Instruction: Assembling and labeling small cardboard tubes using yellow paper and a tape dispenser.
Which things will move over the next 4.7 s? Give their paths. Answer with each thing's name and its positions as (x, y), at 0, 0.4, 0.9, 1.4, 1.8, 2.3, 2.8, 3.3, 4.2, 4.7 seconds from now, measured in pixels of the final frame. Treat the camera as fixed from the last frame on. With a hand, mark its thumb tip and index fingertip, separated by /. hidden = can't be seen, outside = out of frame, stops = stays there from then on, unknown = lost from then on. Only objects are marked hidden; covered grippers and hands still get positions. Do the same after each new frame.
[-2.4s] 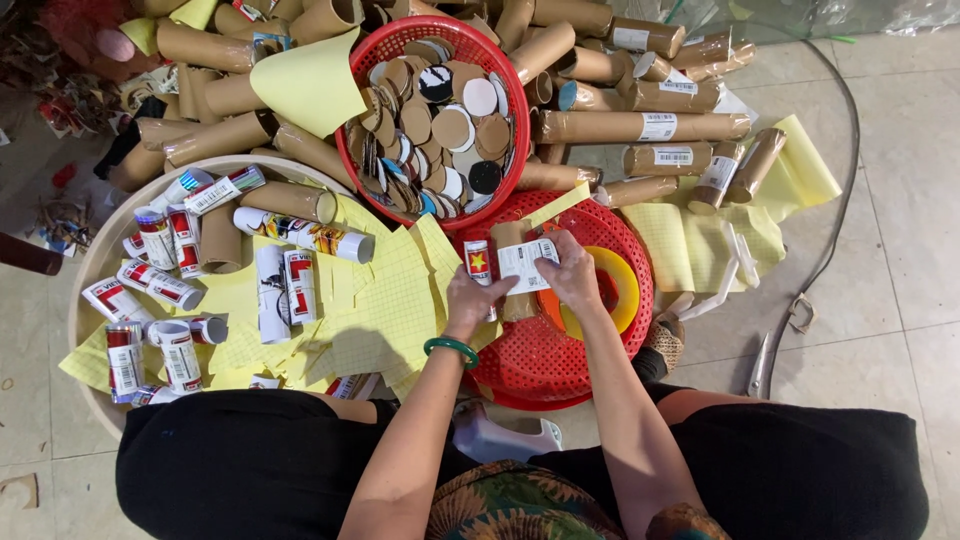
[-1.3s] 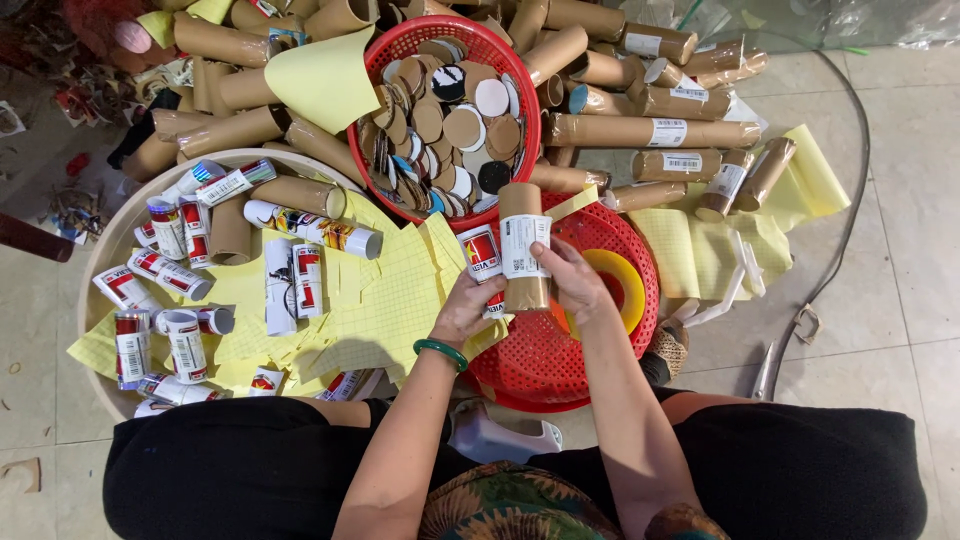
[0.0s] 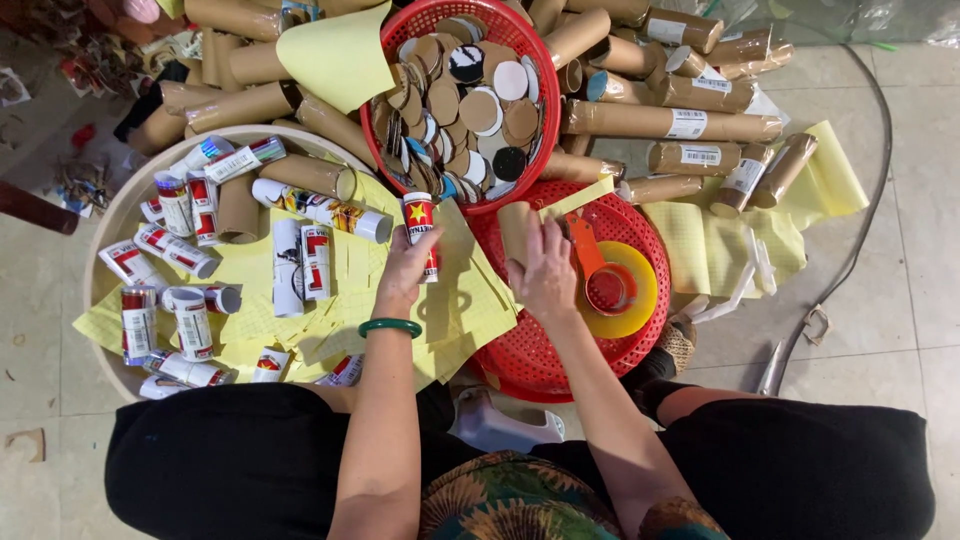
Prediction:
brown cardboard tube: (518, 240) (490, 285) stops
red and white sticker roll with yellow star: (422, 234) (401, 224) (471, 226) (511, 257) hidden hidden hidden hidden hidden hidden
yellow grid paper sheet: (450, 293) (450, 293) (500, 250) (492, 231) (507, 231) (504, 229) (483, 227) (448, 228) (533, 282) (523, 284)
left hand: (437, 227)/(424, 222) (400, 221)/(400, 210) (465, 225)/(467, 221) (504, 263)/(503, 253) (504, 261)/(502, 251) (477, 229)/(473, 227) (491, 236)/(494, 225) (455, 214)/(462, 210) (514, 331)/(517, 282) (518, 323)/(512, 279)
right hand: (505, 262)/(533, 206) (462, 296)/(458, 301) (562, 272)/(568, 264) (526, 285)/(531, 277) (521, 249)/(529, 247) (513, 271)/(502, 243) (499, 257)/(504, 229) (481, 289)/(483, 235) (551, 269)/(536, 259) (529, 278)/(520, 271)

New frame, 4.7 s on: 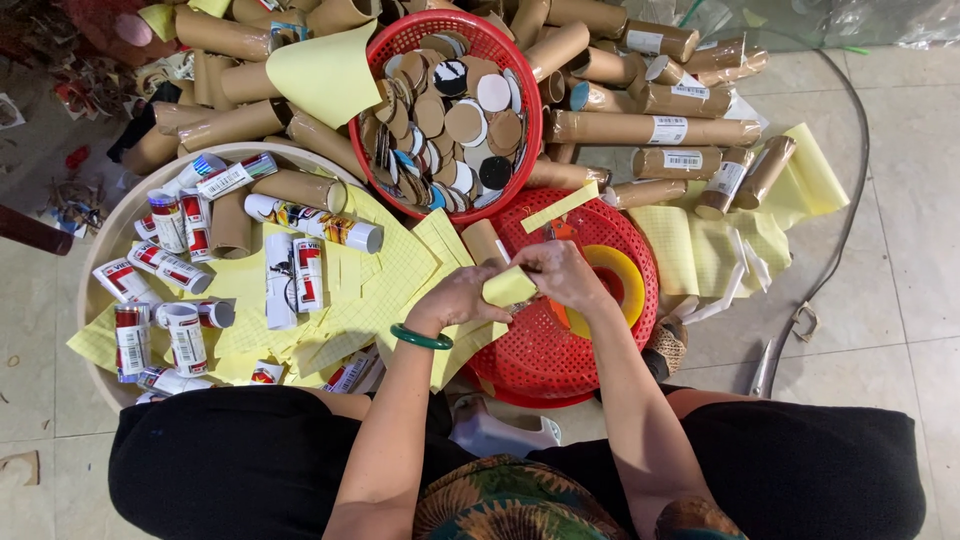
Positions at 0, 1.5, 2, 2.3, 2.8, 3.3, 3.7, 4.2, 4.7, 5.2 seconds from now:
brown cardboard tube: (486, 247) (488, 255) (500, 247) (489, 252) (495, 255) (508, 264) (496, 267) (495, 267) (507, 264) (497, 254)
yellow grid paper sheet: (510, 285) (435, 257) (394, 248) (384, 240) (475, 237) (509, 259) (493, 264) (494, 263) (507, 258) (497, 248)
left hand: (509, 325)/(501, 282) (451, 236)/(433, 228) (441, 266)/(445, 228) (449, 255)/(463, 211) (463, 221)/(482, 193) (500, 244)/(510, 229) (498, 257)/(508, 241) (490, 257)/(509, 240) (502, 248)/(511, 237) (488, 224)/(493, 213)
right hand: (518, 280)/(509, 273) (479, 285)/(503, 229) (509, 275)/(492, 220) (497, 278)/(490, 226) (486, 279)/(494, 231) (498, 288)/(508, 238) (496, 292)/(498, 241) (501, 254)/(502, 253) (514, 250)/(524, 240) (539, 238)/(538, 235)

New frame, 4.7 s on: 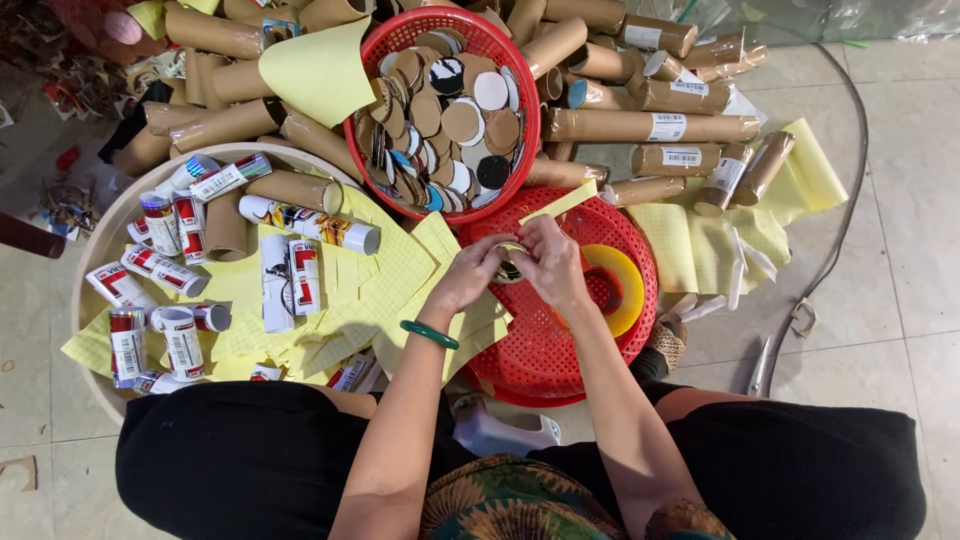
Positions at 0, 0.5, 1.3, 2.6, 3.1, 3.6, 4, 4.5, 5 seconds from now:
brown cardboard tube: (507, 266) (496, 256) (479, 243) (455, 230) (491, 243) (504, 248) (502, 248) (481, 242) (494, 223)
yellow grid paper sheet: (507, 260) (496, 250) (481, 237) (440, 221) (494, 236) (509, 242) (506, 240) (476, 227) (495, 214)
orange tape dispenser with yellow tape roll: (603, 289) (603, 289) (595, 279) (594, 269) (594, 269) (594, 269) (594, 268) (565, 248) (564, 240)
left hand: (502, 250)/(510, 239) (487, 226)/(492, 215) (501, 264)/(482, 218) (474, 251)/(447, 219) (498, 272)/(481, 223) (506, 276)/(495, 228) (509, 280)/(492, 226) (461, 260)/(465, 211) (502, 249)/(481, 199)
right hand: (514, 252)/(523, 241) (538, 240)/(538, 236) (555, 282)/(572, 268) (537, 298)/(572, 235) (535, 298)/(570, 236) (536, 299)/(571, 236) (537, 299)/(572, 236) (545, 287)/(581, 226) (557, 268)/(588, 219)

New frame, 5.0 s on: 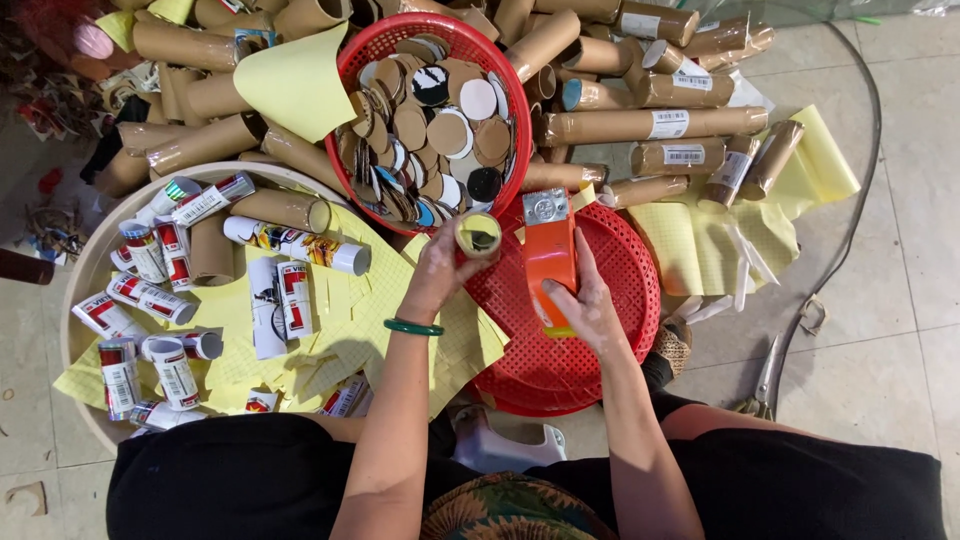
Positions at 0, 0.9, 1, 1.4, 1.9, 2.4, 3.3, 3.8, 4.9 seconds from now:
yellow grid paper sheet: (478, 233) (473, 251) (471, 245) (499, 238) (489, 243) (489, 245) (489, 245) hidden hidden
orange tape dispenser with yellow tape roll: (550, 262) (554, 264) (555, 264) (552, 264) (553, 266) (560, 269) (562, 271) (556, 275) (566, 299)
round brown cardboard cap: hidden hidden hidden hidden hidden hidden (465, 220) (483, 233) (473, 236)
left hand: (490, 264)/(467, 212) (476, 285)/(469, 222) (472, 282)/(468, 222) (496, 265)/(484, 219) (485, 278)/(474, 216) (460, 170)/(452, 124) (447, 223)/(446, 220) (465, 225)/(462, 219) (493, 220)/(494, 239)
right hand: (547, 285)/(579, 230) (549, 287)/(582, 230) (551, 287)/(582, 231) (550, 287)/(578, 231) (551, 288)/(577, 233) (554, 292)/(582, 236) (557, 297)/(581, 237) (554, 302)/(576, 240) (590, 352)/(578, 264)

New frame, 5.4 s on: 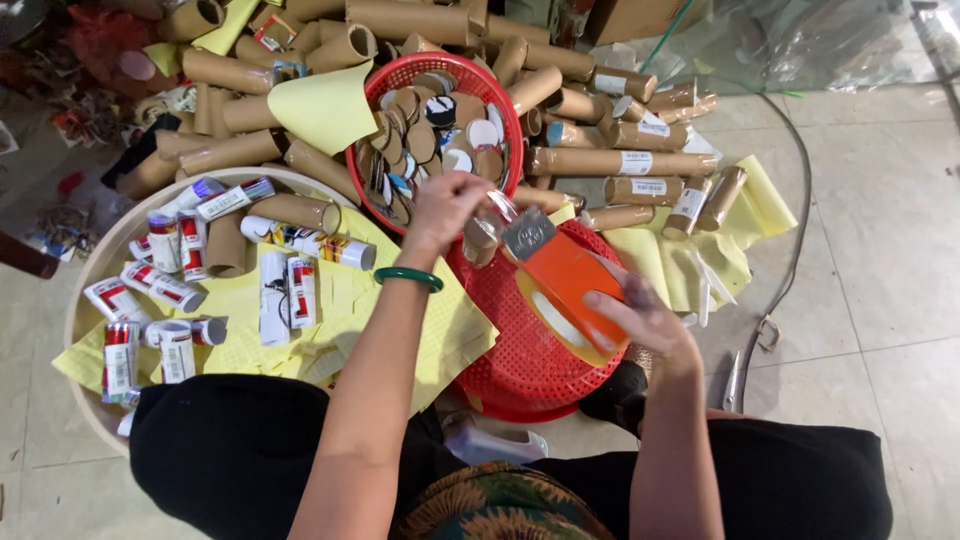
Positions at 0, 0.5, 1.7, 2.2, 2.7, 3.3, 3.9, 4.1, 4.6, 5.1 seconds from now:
orange tape dispenser with yellow tape roll: (567, 285) (578, 305) (575, 276) (574, 277) (570, 265) (544, 267) (601, 290) (605, 290) (566, 291) (578, 285)
round brown cardboard cap: (482, 233) (482, 233) (482, 228) (486, 237) (476, 251) (476, 251) (476, 251) (476, 251) (476, 251) (498, 249)
left hand: (488, 186)/(491, 190) (441, 197)/(439, 207) (500, 242)/(475, 206) (490, 268)/(499, 218) (492, 253)/(485, 201) (478, 205)/(491, 218) (429, 216)/(432, 224) (422, 229)/(426, 238) (459, 239)/(455, 233) (507, 245)/(495, 232)
right hand: (590, 305)/(582, 263) (577, 307)/(578, 279) (522, 301)/(535, 248) (562, 285)/(573, 241) (571, 277)/(577, 233) (561, 289)/(552, 235) (616, 294)/(604, 259) (601, 295)/(595, 261) (547, 292)/(552, 258) (533, 308)/(541, 255)

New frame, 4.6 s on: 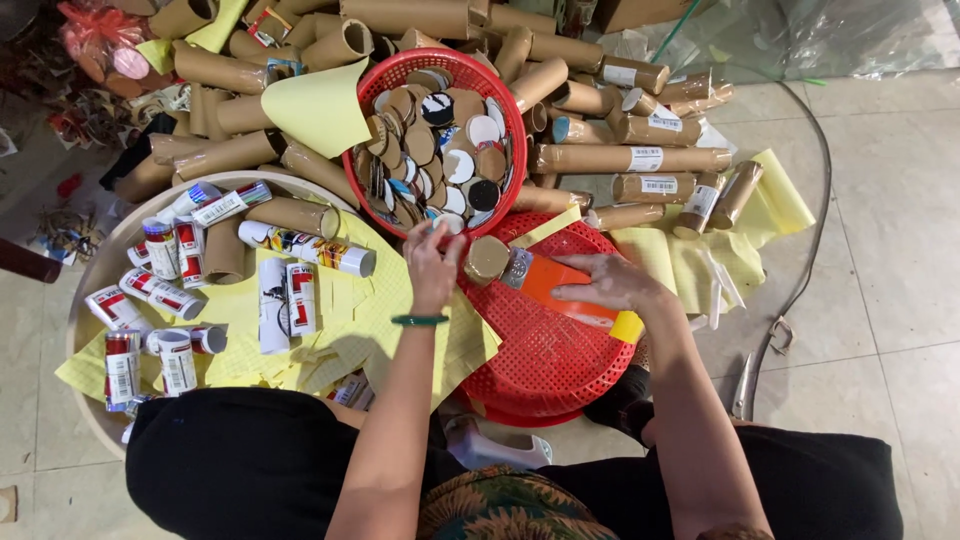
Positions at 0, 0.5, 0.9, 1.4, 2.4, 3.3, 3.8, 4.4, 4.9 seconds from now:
brown cardboard tube: (485, 261) (498, 255) (468, 257) (491, 267) (503, 271) (590, 185) stops
white shipping label: hidden hidden (473, 262) (497, 277) (517, 274) (596, 186) stops
round brown cardboard cap: (487, 256) (502, 251) (442, 224) (464, 225) (473, 218) hidden hidden hidden hidden
red and white sticker roll: (300, 299) (300, 299) (300, 299) (300, 299) (300, 299) (300, 299) (300, 299) (347, 281) (467, 273)
left hand: (462, 238)/(458, 231) (512, 245)/(499, 232) (460, 224)/(455, 213) (479, 232)/(479, 208) (494, 245)/(510, 236) (462, 255)/(466, 258) (317, 320)/(336, 326) (336, 306)/(352, 305) (446, 261)/(433, 247)
right hand: (553, 295)/(558, 258) (539, 311)/(548, 255) (524, 313)/(551, 263) (489, 320)/(513, 270) (527, 326)/(519, 298) (574, 246)/(576, 226) (506, 254)/(500, 241) (504, 260)/(496, 249) (485, 283)/(486, 263)

